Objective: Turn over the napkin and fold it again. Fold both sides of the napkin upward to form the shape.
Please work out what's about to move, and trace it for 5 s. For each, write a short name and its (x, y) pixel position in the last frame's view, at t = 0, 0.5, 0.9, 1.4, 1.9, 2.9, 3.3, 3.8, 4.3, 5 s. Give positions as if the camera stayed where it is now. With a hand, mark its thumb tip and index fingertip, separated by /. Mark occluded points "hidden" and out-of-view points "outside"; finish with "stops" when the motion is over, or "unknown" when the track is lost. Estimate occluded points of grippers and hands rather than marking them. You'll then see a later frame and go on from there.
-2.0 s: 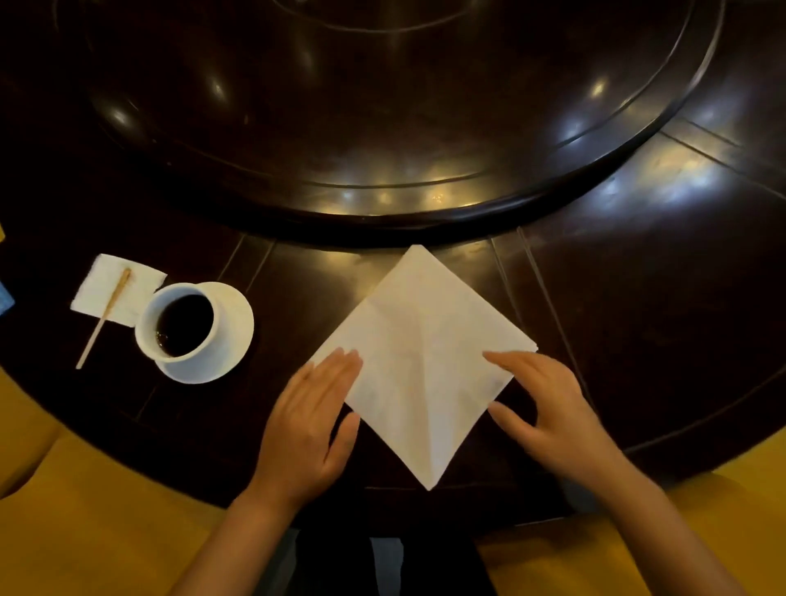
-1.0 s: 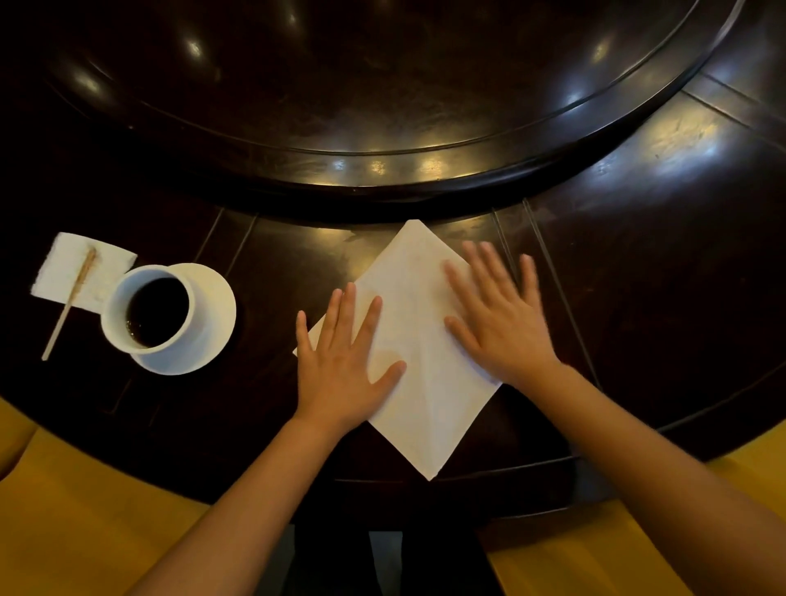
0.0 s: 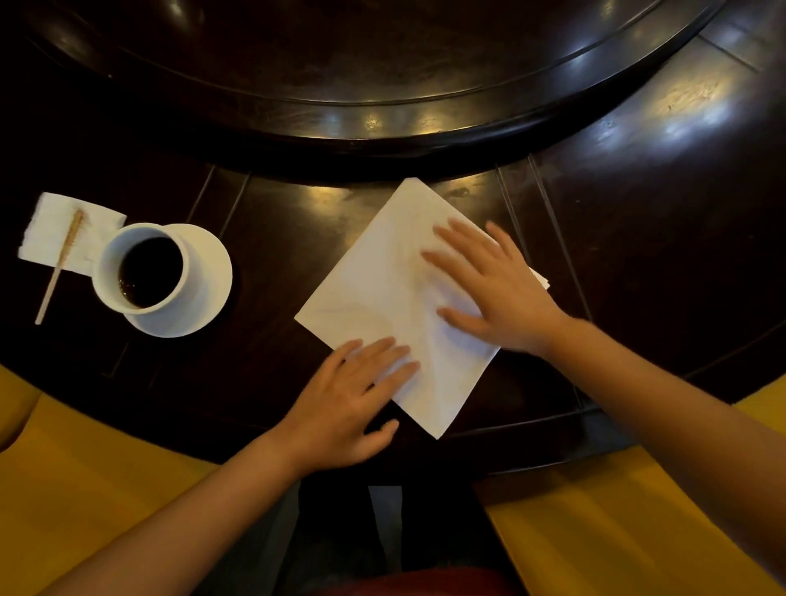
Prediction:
large white napkin: (420, 304) (420, 293) (419, 295) (423, 312) (424, 277) (440, 278) (444, 280) (418, 278) (413, 277) (434, 266)
left hand: (399, 420)/(416, 361) (390, 366)/(401, 348) (362, 364)/(379, 348) (360, 346)/(364, 341) (358, 278)/(361, 264) (438, 273)/(439, 225) (436, 274)/(438, 227) (409, 269)/(401, 224) (376, 368)/(357, 317) (433, 270)/(392, 218)
right hand: (434, 306)/(423, 248) (452, 371)/(452, 357) (479, 345)/(475, 345) (483, 355)/(476, 346) (480, 276)/(481, 269) (477, 272)/(485, 235) (492, 301)/(517, 258) (425, 264)/(428, 219) (414, 272)/(392, 227) (494, 241)/(510, 206)

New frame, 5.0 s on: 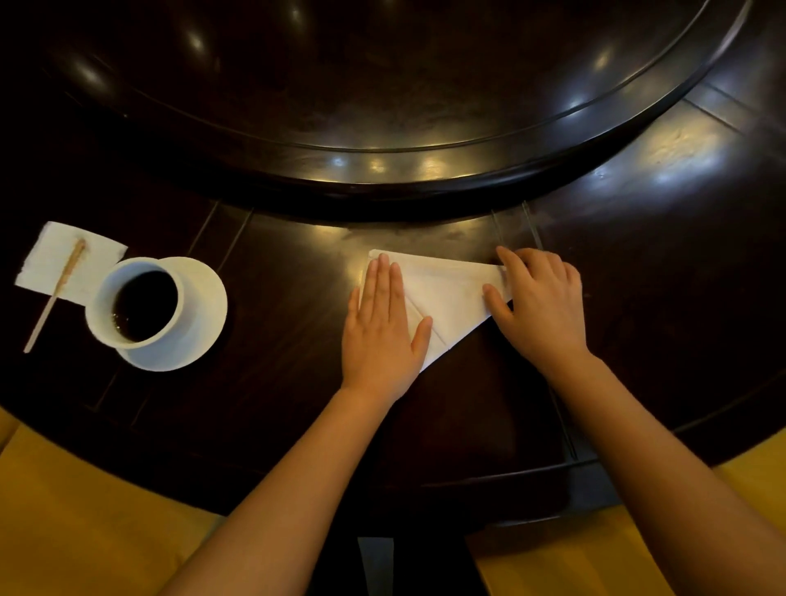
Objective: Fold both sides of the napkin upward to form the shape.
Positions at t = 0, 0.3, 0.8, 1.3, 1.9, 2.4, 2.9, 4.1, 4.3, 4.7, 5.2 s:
large white napkin: (427, 307) (432, 310) (422, 311) (389, 342) (385, 341) (378, 347) (400, 352) (379, 338) (374, 335) (307, 334) (276, 335)
left hand: (426, 312)/(386, 260) (426, 316)/(387, 262) (422, 314)/(384, 262) (345, 215)/(373, 247) (364, 264)/(375, 248) (361, 267)/(373, 248) (395, 316)/(385, 270) (402, 414)/(377, 360) (400, 411)/(375, 356) (325, 409)/(309, 353) (291, 407)/(277, 349)
right hand: (487, 285)/(503, 251) (507, 285)/(519, 273) (456, 312)/(471, 321) (428, 332)/(430, 329) (353, 409)/(360, 403) (383, 372)/(400, 310) (405, 367)/(413, 315) (383, 335)/(375, 280) (375, 331)/(370, 279) (313, 331)/(313, 276) (284, 331)/(287, 276)

